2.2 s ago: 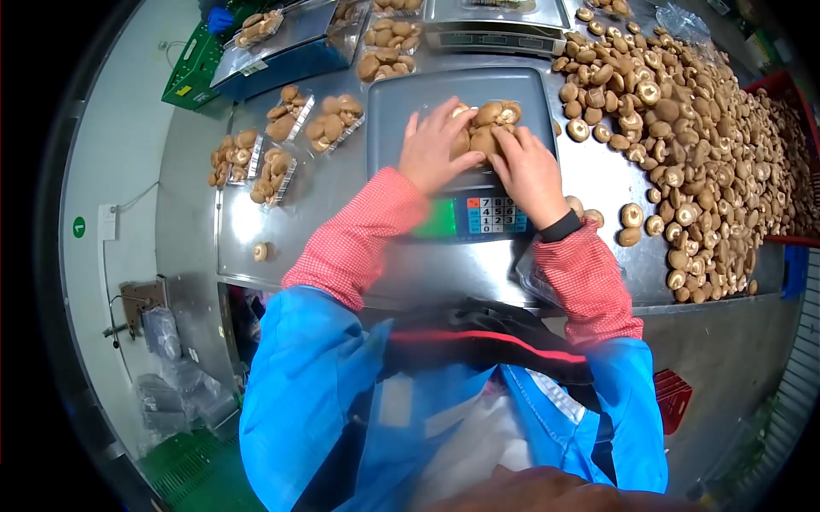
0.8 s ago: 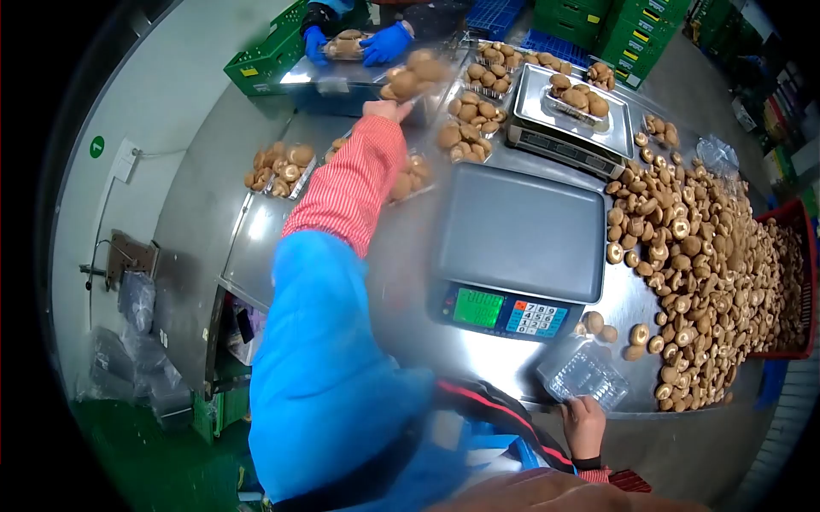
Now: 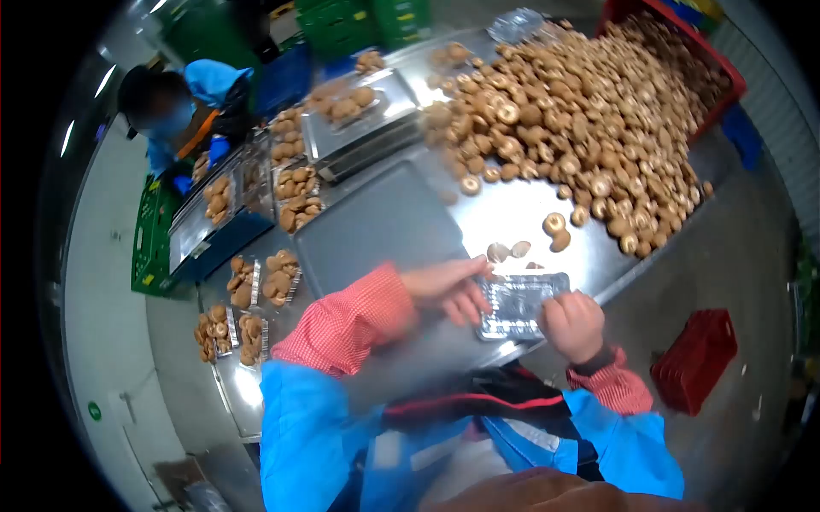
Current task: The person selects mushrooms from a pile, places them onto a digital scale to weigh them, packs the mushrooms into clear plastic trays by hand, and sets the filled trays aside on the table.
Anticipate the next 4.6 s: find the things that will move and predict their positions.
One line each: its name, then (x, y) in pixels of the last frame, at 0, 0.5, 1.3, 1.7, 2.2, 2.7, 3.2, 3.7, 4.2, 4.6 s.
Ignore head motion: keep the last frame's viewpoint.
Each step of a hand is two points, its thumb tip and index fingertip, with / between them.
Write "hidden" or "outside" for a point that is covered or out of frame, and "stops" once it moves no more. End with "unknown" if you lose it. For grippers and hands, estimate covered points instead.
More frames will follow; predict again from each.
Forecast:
clear plastic mushroom tray: (523, 305) (601, 310) (600, 217) (593, 212) (606, 215) (557, 203) (393, 244) (381, 252) stops
brown mushroom: hidden hidden hidden hidden hidden hidden (554, 216) (385, 233) (389, 247) (388, 249)
left hand: (479, 257)/(489, 281) (569, 257)/(568, 248) (517, 176)/(499, 159) (572, 223)/(563, 190) (596, 217)/(597, 189) (498, 208)/(500, 199) (355, 235)/(360, 224) (318, 262)/(320, 254) (328, 281)/(330, 274) (364, 274)/(361, 271)
right hand: (547, 309)/(547, 307) (606, 285)/(599, 265) (596, 204)/(613, 205) (591, 202)/(602, 195) (603, 223)/(591, 220) (591, 215)/(580, 213) (543, 233)/(549, 227) (380, 242)/(380, 226) (474, 259)/(474, 251) (525, 340)/(528, 335)

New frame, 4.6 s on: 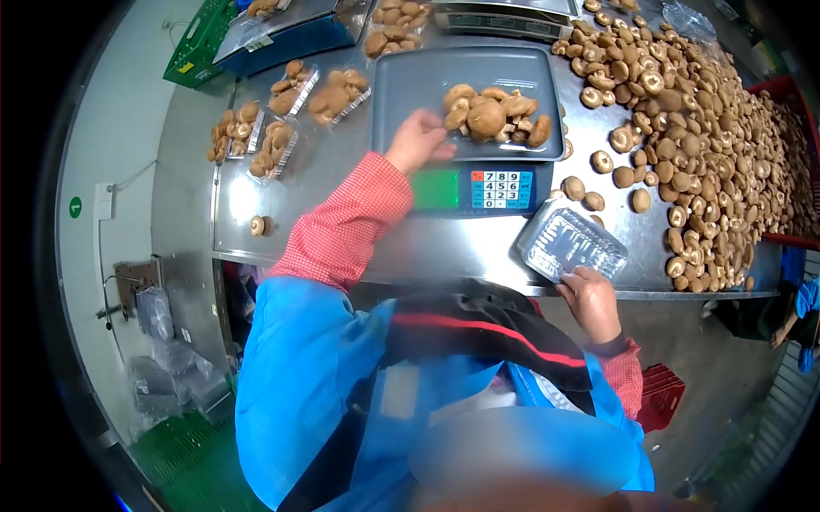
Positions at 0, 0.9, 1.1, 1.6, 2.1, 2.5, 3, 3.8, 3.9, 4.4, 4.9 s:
clear plastic mushroom tray: (495, 118) (322, 2) (318, 1) outside stops
clear plastic mushroom tray: hidden hidden hidden hidden (631, 280) (653, 251) (663, 186) (657, 215) (659, 214) (644, 175) (574, 119)
large brown mushroom: hidden hidden hidden hidden hidden hidden hidden (663, 224) (665, 228) (648, 203) (654, 184)
left hand: (445, 130)/(441, 126) (329, 22)/(313, 39) (323, 20)/(309, 36) (564, 120)/(569, 139) (652, 240)/(656, 230) (606, 168)/(631, 122) (653, 182)/(661, 129) (660, 177)/(659, 150) (644, 179)/(643, 163) (618, 158)/(623, 153) (537, 96)/(545, 95)
right hand: (563, 289)/(568, 286) (568, 289)/(573, 290) (574, 285)/(577, 283) (591, 253)/(596, 244) (661, 278)/(658, 256) (671, 241)/(687, 251) (677, 184)/(691, 187) (679, 236)/(679, 231) (682, 238)/(679, 231) (681, 222)/(672, 220) (653, 201)/(661, 184)

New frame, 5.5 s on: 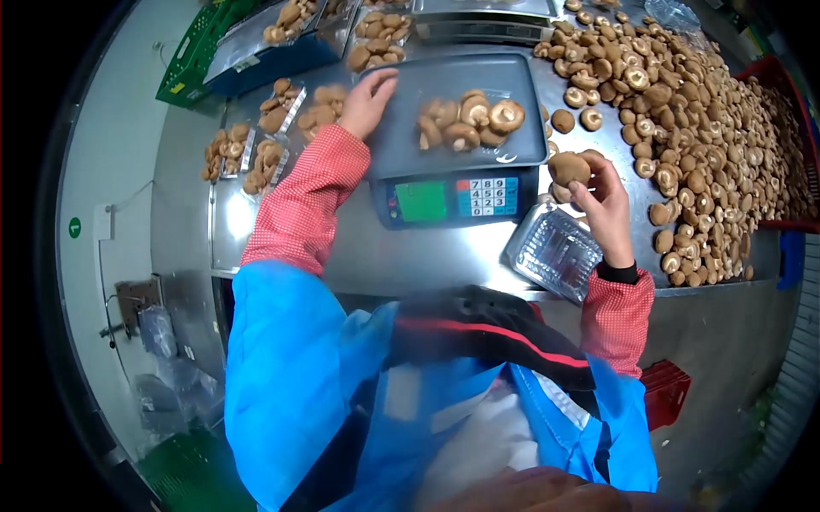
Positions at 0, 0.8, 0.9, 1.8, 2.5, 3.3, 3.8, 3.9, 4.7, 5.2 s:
clear plastic mushroom tray: (469, 123) (478, 122) (479, 120) (478, 120) (471, 119) (449, 108) (304, 29) (298, 27) (289, 17) (289, 17)
clear plastic mushroom tray: hidden hidden hidden hidden hidden hidden hidden hidden (582, 259) (642, 281)
large brown mushroom: (569, 169) (574, 146) (559, 118) (506, 127) (506, 127) (478, 113) hidden hidden hidden hidden
brown mushroom: hidden hidden hidden (578, 144) (557, 109) hidden hidden hidden hidden hidden
left hand: (392, 82)/(396, 72) (466, 128)/(461, 87) (471, 134)/(465, 89) (473, 127)/(469, 92) (413, 105)/(398, 83) (400, 127)/(396, 123) (301, 55)/(289, 65) (298, 41)/(288, 57) (581, 208)/(583, 201) (618, 169)/(623, 135)
right hand: (573, 184)/(579, 158) (574, 155)/(581, 130) (545, 136)/(563, 107) (570, 155)/(570, 149) (555, 118)/(566, 98) (546, 277)/(549, 268) (542, 282)/(544, 283) (537, 283)/(540, 279) (586, 275)/(591, 267) (664, 274)/(669, 256)

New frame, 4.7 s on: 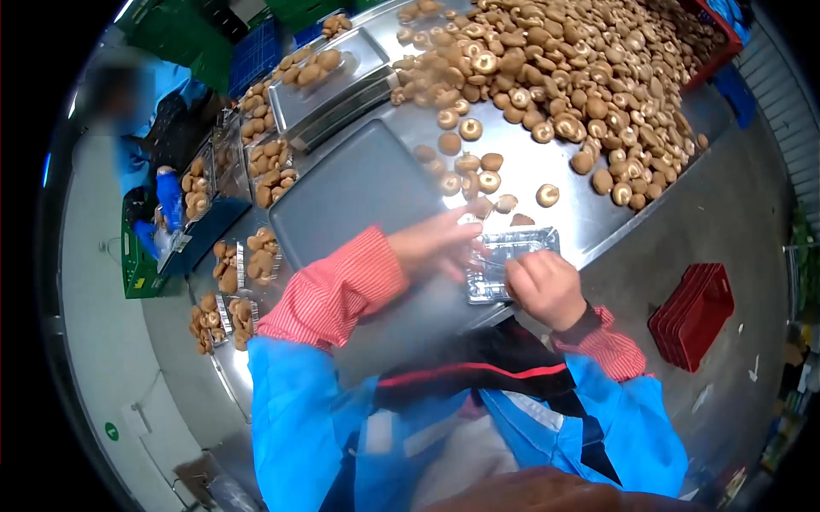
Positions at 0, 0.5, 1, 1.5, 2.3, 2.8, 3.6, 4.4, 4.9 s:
clear plastic mushroom tray: (512, 262) (599, 232) (566, 197) (553, 172) (516, 162) (356, 207) (361, 210) (359, 209) (238, 212)
brown mushroom: hidden hidden hidden hidden (531, 218) (526, 188) (497, 210) (480, 173) (480, 173)
left hand: (477, 225)/(484, 213) (509, 158)/(498, 123) (454, 203)/(459, 148) (561, 189)/(540, 134) (477, 166)/(478, 160) (325, 201)/(330, 189) (288, 251)/(292, 243) (331, 243)/(328, 242) (238, 249)/(239, 249)
right hand: (518, 277)/(515, 268) (611, 213)/(608, 194) (566, 178)/(584, 160) (570, 163)/(574, 152) (561, 164)/(551, 163) (532, 183)/(535, 175) (489, 216)/(489, 205) (487, 240)/(492, 233) (504, 305)/(505, 304)

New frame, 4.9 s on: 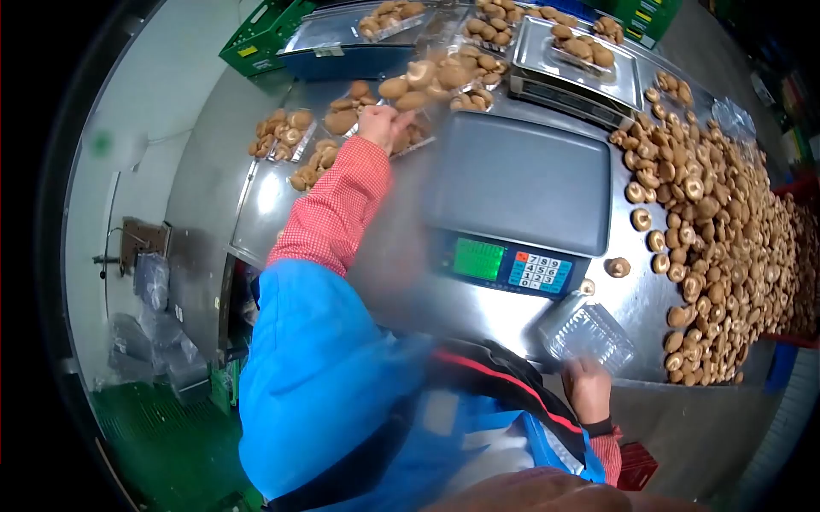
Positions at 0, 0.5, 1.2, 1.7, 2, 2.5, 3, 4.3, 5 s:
clear plastic mushroom tray: (427, 82) (360, 112) stops
clear plastic mushroom tray: hidden hidden (622, 288) (668, 351) (674, 320) (682, 258) (679, 292) (577, 204) (552, 196)
left hand: (396, 110)/(398, 111) (349, 136)/(355, 145) (607, 278)/(617, 255) (676, 259)/(678, 237) (633, 193)/(626, 140) (646, 250)/(657, 208) (665, 312)/(693, 275) (541, 174)/(553, 164) (481, 167)/(484, 152)
right hand: (569, 372)/(574, 373) (575, 358)/(577, 360) (586, 328)/(598, 316) (679, 353)/(683, 337) (681, 314)/(689, 322) (683, 259)/(695, 260) (682, 303)/(688, 297) (619, 335)/(614, 332) (617, 338)/(614, 337)

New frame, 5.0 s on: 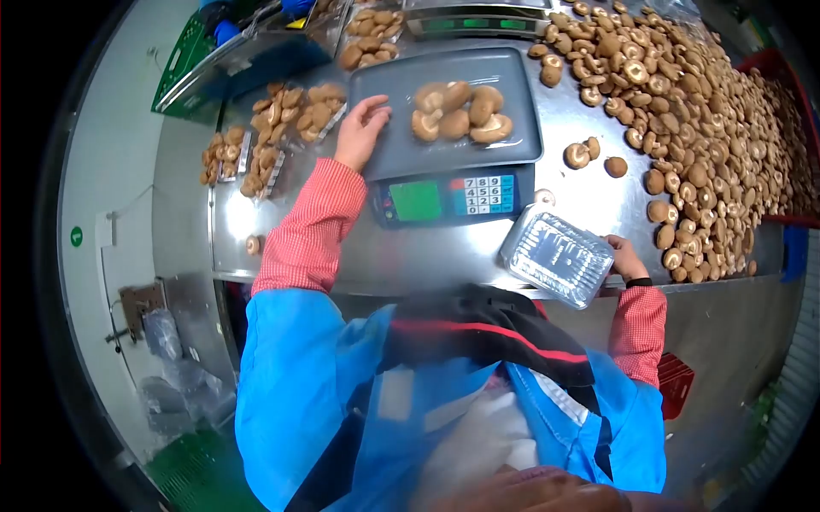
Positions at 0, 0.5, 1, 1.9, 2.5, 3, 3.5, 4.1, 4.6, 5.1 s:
clear plastic mushroom tray: (460, 113) (460, 113) (460, 113) (460, 117) (456, 122) (458, 121) (380, 129) (316, 194) (312, 186) (312, 186)
brown mushroom: (577, 156) (577, 156) (570, 157) (456, 117) (451, 119) (453, 117) (368, 128) hidden hidden hidden
small brown mushroom: (593, 147) (593, 147) (593, 147) (593, 147) (579, 144) (543, 132) (601, 146) hidden hidden hidden
left hand: (384, 112)/(386, 98) (389, 108)/(392, 98) (376, 116)/(376, 105) (466, 144)/(444, 80) (367, 124)/(366, 113) (413, 144)/(408, 139) (342, 166)/(336, 164) (303, 227)/(300, 228) (359, 179)/(366, 184) (593, 227)/(614, 208)
right hand: (597, 245)/(594, 244) (497, 140)/(494, 119) (568, 164)/(570, 144) (485, 118)/(482, 98) (581, 148)/(590, 143) (544, 150)/(552, 135) (567, 205)/(575, 204) (546, 293)/(548, 289) (547, 291)/(554, 292) (635, 282)/(673, 255)

